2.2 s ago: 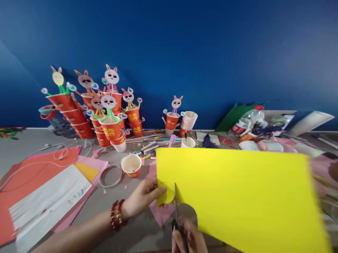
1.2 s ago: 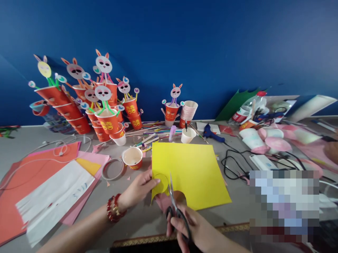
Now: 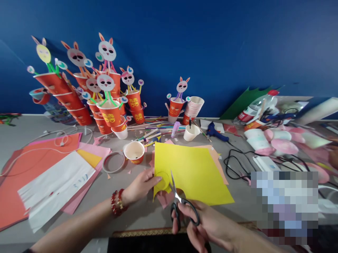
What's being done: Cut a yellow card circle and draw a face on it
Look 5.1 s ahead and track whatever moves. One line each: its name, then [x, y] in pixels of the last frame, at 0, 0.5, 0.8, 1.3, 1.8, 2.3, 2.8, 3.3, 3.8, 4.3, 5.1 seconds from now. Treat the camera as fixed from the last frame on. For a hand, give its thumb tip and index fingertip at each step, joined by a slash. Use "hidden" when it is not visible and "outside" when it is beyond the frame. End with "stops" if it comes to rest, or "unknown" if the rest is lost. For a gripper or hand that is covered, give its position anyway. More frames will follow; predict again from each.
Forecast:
yellow card sheet: [190, 173] [188, 166] [188, 165] [187, 165] [187, 164] [188, 165] [187, 166] [187, 166] [186, 166] [187, 167] [192, 171]
black-handled scissors: [177, 197] [175, 186] [175, 189] [173, 186] [174, 187] [175, 189] stops
right hand: [178, 198]/[175, 214] [179, 192]/[168, 198] [178, 196]/[171, 201] [176, 194]/[171, 199] [177, 194]/[171, 200] [177, 195]/[173, 201] [178, 195]/[174, 203] [178, 196]/[177, 205] [178, 198]/[180, 207] [177, 199]/[176, 206] [177, 197]/[177, 205]

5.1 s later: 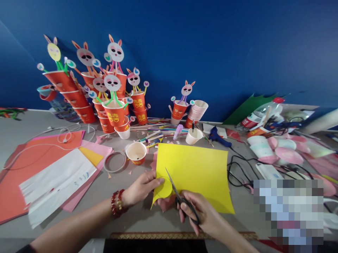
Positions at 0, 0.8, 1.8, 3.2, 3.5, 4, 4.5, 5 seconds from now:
yellow card sheet: [194, 176] [197, 177] [195, 181] [198, 193] [197, 193] [195, 192] [194, 191] [197, 184]
black-handled scissors: [177, 194] [178, 195] [178, 195] [176, 194] [176, 193] [176, 192] [176, 186] [179, 177]
left hand: [166, 179]/[167, 186] [167, 180]/[168, 188] [166, 180]/[167, 187] [165, 181]/[164, 189] [165, 181]/[164, 188] [164, 182]/[166, 187] [160, 175]/[166, 179] [161, 162]/[163, 170]
right hand: [178, 202]/[178, 210] [181, 205]/[183, 212] [179, 203]/[189, 210] [173, 207]/[183, 210] [176, 205]/[184, 209] [177, 202]/[184, 209] [176, 197]/[176, 206] [180, 188]/[183, 195]

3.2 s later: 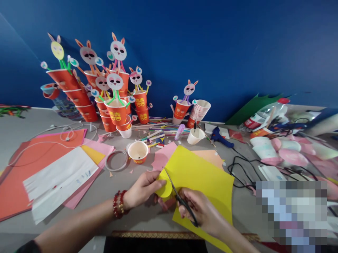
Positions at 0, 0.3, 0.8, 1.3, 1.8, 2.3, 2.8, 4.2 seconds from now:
yellow card sheet: [200, 193] [199, 194] [197, 193] [196, 191] [199, 184] [196, 178] stops
black-handled scissors: [177, 194] [178, 193] [178, 192] [177, 186] [181, 177] [181, 171] stops
left hand: [167, 181]/[166, 188] [167, 181]/[166, 188] [166, 181]/[167, 186] [162, 175]/[167, 179] [163, 162]/[165, 170] [166, 160]/[167, 168] [166, 159]/[166, 167] [166, 160]/[166, 170]
right hand: [175, 206]/[184, 210] [177, 205]/[185, 209] [179, 202]/[186, 209] [178, 197]/[177, 206] [183, 189]/[184, 195] [185, 182]/[185, 187] [187, 180]/[183, 186] [186, 181]/[186, 186]

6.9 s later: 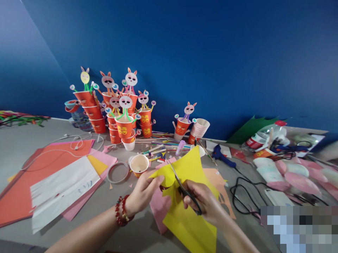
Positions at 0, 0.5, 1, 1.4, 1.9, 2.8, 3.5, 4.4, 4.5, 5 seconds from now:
yellow card sheet: [191, 197] [191, 199] [187, 209] [188, 215] [188, 216] [188, 215] [187, 216] [188, 220] stops
black-handled scissors: [181, 186] [182, 187] [179, 198] [178, 198] [178, 195] stops
left hand: [163, 176]/[165, 186] [163, 177]/[165, 187] [168, 181]/[172, 188] [169, 183]/[170, 191] [167, 180]/[166, 191] [168, 179]/[163, 190] [168, 180]/[165, 190] [169, 181]/[165, 193] stops
right hand: [179, 195]/[188, 201] [180, 195]/[191, 201] [177, 207]/[184, 215] [177, 211]/[185, 213] [180, 209]/[186, 211] [177, 206]/[187, 207] [177, 206]/[188, 207] [177, 209]/[189, 206] [178, 209]/[189, 206] [178, 208]/[192, 205]

